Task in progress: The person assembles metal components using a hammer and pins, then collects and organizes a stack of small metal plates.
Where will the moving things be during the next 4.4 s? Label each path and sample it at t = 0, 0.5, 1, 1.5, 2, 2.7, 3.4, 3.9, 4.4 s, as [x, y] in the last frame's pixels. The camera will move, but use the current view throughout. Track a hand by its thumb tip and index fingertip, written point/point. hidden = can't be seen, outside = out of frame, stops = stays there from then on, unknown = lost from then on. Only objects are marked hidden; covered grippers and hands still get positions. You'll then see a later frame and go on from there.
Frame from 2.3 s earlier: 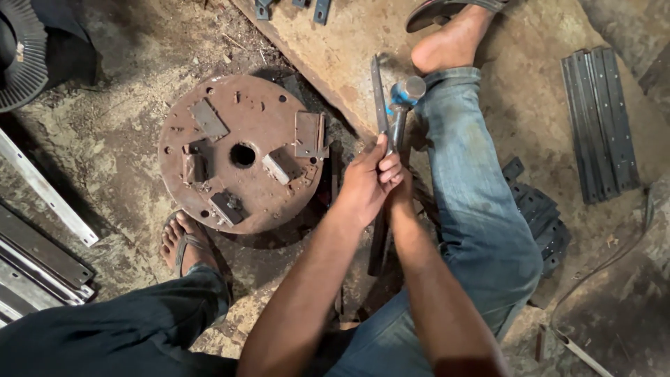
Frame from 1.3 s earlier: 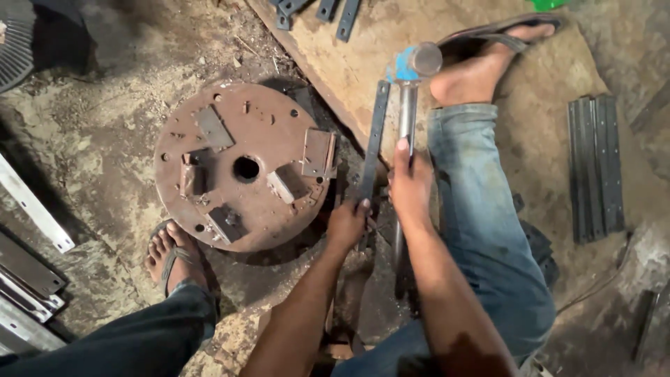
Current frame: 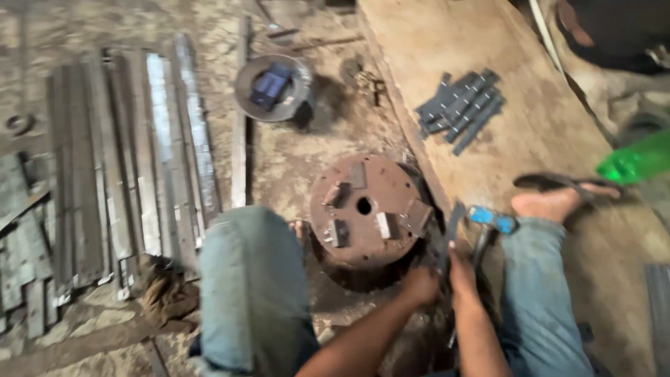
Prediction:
flat metal strip with holes: [449, 239] [505, 236] outside [471, 227] [427, 229] [523, 210] hidden hidden hidden
left hand: [439, 275]/[435, 278] [395, 245]/[391, 252] [392, 243]/[389, 248] [375, 269]/[371, 265] [388, 264]/[392, 262] [419, 274]/[421, 273] [423, 260]/[417, 260] [415, 241]/[409, 243] [410, 231]/[406, 237]
right hand: [452, 247]/[450, 248] [475, 254]/[471, 267] outside [437, 300]/[439, 299] [410, 299]/[407, 293] [495, 240]/[504, 228] [597, 376]/[597, 375] outside outside

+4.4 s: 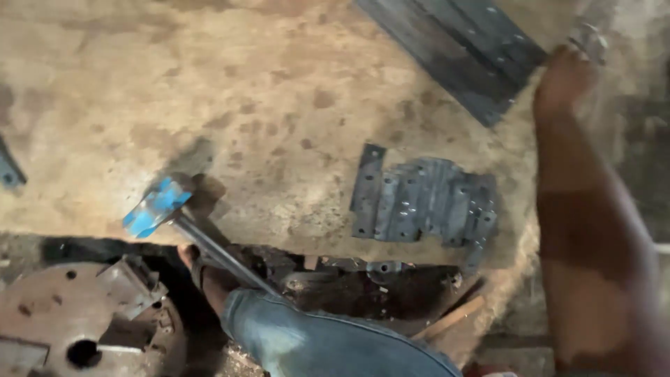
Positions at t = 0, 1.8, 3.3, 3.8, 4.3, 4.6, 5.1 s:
flat metal strip with holes: [586, 42] [289, 126] outside outside hidden hidden hidden
bundle of dark metal strips: [8, 168] [8, 168] [8, 168] [8, 168] [8, 152] outside [26, 167]
left hand: [198, 320]/[211, 312] outside outside outside outside outside [2, 195]/[21, 183]
right hand: [554, 74]/[563, 58] [378, 106]/[370, 109] outside/[54, 376] [14, 133]/[33, 124] outside/[19, 134] outside/[3, 137] [10, 195]/[18, 141]

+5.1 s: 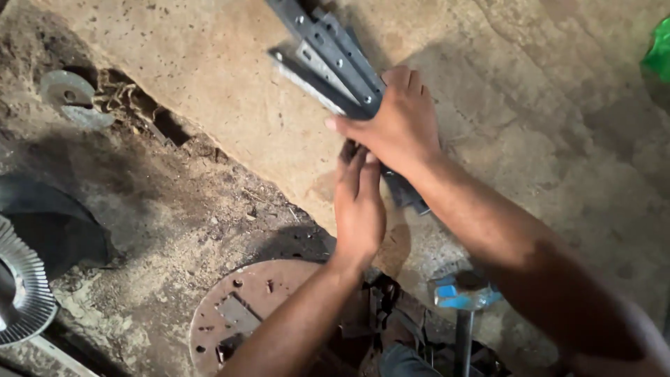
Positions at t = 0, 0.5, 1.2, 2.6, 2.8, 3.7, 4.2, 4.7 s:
bundle of dark metal strips: [356, 99] [340, 148] [347, 191] [473, 248] [476, 258] [495, 272] [492, 261] [511, 261]
left hand: [369, 158]/[368, 139] [340, 310]/[353, 301] [325, 331]/[338, 322] [535, 346]/[510, 268] [542, 358]/[513, 258] outside/[583, 283] [499, 329]/[491, 283] [469, 294]/[461, 275]
right hand: [335, 126]/[387, 84] [334, 183]/[345, 137] [336, 212]/[321, 179] [423, 276]/[446, 208] [440, 292]/[454, 222] [510, 361]/[478, 305] [462, 282]/[488, 227] [517, 277]/[550, 265]

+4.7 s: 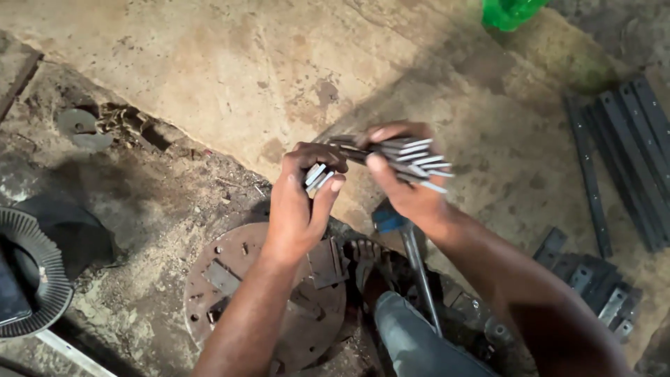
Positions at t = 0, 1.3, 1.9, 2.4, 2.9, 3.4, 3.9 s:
bundle of dark metal strips: [393, 164] [379, 171] [380, 182] [386, 182] [385, 183] [383, 178] [383, 173]
left hand: [337, 176]/[322, 158] [369, 179]/[344, 156] [374, 180]/[373, 149] [385, 187]/[377, 150] [383, 186]/[375, 150] [376, 177]/[369, 146] [369, 170]/[356, 138]
right hand: [371, 157]/[382, 137] [369, 177]/[384, 147] [373, 196]/[375, 142] [373, 195]/[371, 137] [372, 191]/[369, 126] [366, 176]/[387, 141] [375, 168]/[389, 138]

